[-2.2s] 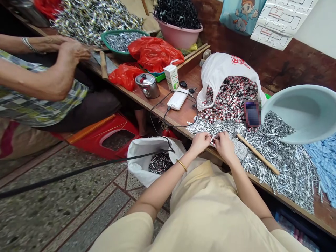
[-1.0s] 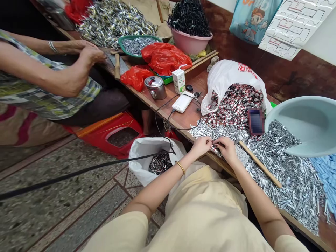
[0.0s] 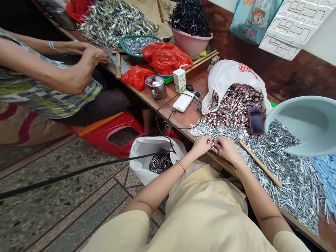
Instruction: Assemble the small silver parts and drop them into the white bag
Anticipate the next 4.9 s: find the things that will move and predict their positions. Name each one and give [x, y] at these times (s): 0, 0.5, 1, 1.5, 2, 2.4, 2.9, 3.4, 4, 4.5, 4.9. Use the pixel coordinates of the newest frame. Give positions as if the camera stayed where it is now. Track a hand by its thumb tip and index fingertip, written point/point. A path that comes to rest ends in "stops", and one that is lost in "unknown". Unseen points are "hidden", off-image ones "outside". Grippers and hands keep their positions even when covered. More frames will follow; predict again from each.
wooden-handled hammer: [259, 162] [259, 162] [259, 162] [259, 162] [259, 162] [259, 162] [259, 162] [259, 162] [259, 159] [259, 157] [252, 164]
right hand: [217, 144]/[215, 146] [217, 144]/[215, 145] [218, 144]/[216, 145] [217, 144]/[216, 143] [218, 142]/[216, 144] [233, 143]/[231, 142] [222, 145]/[214, 144] [219, 143]/[214, 140] [217, 146]/[213, 140] [251, 152]/[252, 153] [242, 156]/[236, 150]

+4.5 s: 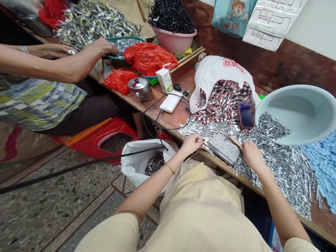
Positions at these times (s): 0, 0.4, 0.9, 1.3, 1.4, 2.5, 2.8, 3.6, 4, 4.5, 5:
wooden-handled hammer: [249, 152] [240, 160] [237, 161] [238, 158] [236, 160] [244, 160] stops
small red-patterned metal piece: [205, 146] [205, 146] [205, 145] [205, 146] [204, 146] [182, 156] hidden hidden hidden hidden hidden
small red-patterned metal piece: hidden hidden hidden hidden hidden hidden hidden hidden hidden [215, 117] [220, 138]
left hand: [202, 142]/[202, 144] [201, 142]/[202, 145] [200, 142]/[203, 145] [201, 142]/[203, 145] [201, 142]/[203, 146] [177, 157]/[177, 156] unknown
right hand: [243, 148]/[244, 148] [231, 153]/[225, 147] [226, 156]/[217, 145] [226, 154]/[217, 142] [226, 154]/[217, 143] [253, 150]/[250, 143] [271, 150]/[267, 147] [270, 148]/[267, 148] [267, 145]/[262, 142] [261, 144]/[260, 143] [249, 142]/[245, 140]

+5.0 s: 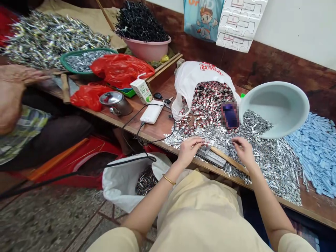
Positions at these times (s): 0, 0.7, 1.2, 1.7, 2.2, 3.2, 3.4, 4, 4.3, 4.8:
small red-patterned metal piece: [207, 143] [199, 148] [201, 151] [203, 157] [201, 159] [191, 153] stops
left hand: [202, 143]/[205, 142] [200, 151]/[200, 146] [199, 151]/[201, 150] [201, 157]/[205, 158] [199, 159]/[201, 160] [189, 151]/[188, 152] stops
right hand: [236, 143]/[232, 141] [202, 145]/[201, 149] [204, 151]/[203, 149] [208, 159]/[204, 157] [205, 159]/[203, 159] [236, 144]/[236, 146] [235, 142]/[236, 142] [195, 151]/[194, 154] [194, 151]/[193, 155] [195, 156]/[193, 156]

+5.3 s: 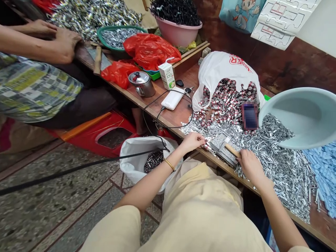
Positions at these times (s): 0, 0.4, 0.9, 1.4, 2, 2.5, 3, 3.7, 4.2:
small red-patterned metal piece: [207, 146] [208, 146] [207, 146] [207, 146] [213, 140] [214, 143] stops
left hand: [206, 142]/[204, 145] [204, 142]/[204, 145] [204, 142]/[204, 145] [204, 142]/[204, 146] [210, 142]/[213, 141] [209, 142]/[212, 143] [211, 144]/[213, 143] stops
right hand: [240, 157]/[240, 157] [231, 156]/[222, 145] [229, 157]/[220, 146] [228, 156]/[219, 144] [252, 153]/[248, 148] [265, 147]/[262, 147] [262, 145]/[260, 146] [222, 142]/[215, 141] [218, 142]/[219, 141]

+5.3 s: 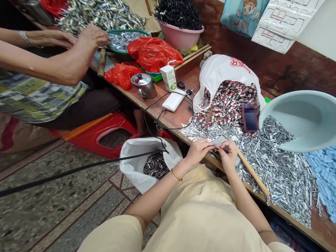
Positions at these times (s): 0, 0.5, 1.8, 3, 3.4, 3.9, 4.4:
small red-patterned metal piece: [216, 147] [215, 146] [215, 149] [203, 145] [203, 147] [206, 146] [206, 146]
left hand: [212, 147]/[214, 146] [212, 145]/[214, 146] [212, 150]/[215, 151] [204, 142]/[201, 143] [204, 143]/[202, 143] [204, 144]/[204, 144] [205, 144]/[205, 144]

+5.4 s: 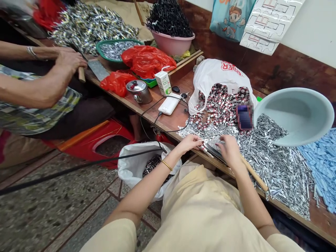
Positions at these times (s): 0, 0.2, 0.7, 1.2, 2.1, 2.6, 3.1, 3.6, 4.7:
wooden-handled hammer: [247, 165] [244, 159] [234, 161] [232, 161] [234, 161] [234, 161] [247, 155] stops
small red-patterned metal piece: [203, 147] [204, 148] [204, 147] [204, 147] [204, 148] [204, 148] [213, 141] [217, 149] [213, 149]
left hand: [205, 144]/[202, 144] [204, 144]/[202, 144] [204, 144]/[202, 144] [203, 144]/[202, 145] [202, 144]/[204, 146] [201, 144]/[204, 144] [208, 143]/[212, 140] [210, 148]/[214, 148] [210, 150]/[214, 145]
right hand: [220, 143]/[219, 142] [240, 153]/[241, 154] [229, 158]/[223, 151] [228, 161]/[219, 148] [229, 161]/[219, 147] [228, 160]/[219, 147] [253, 148]/[249, 145] [246, 143]/[243, 144] [219, 147]/[214, 151]

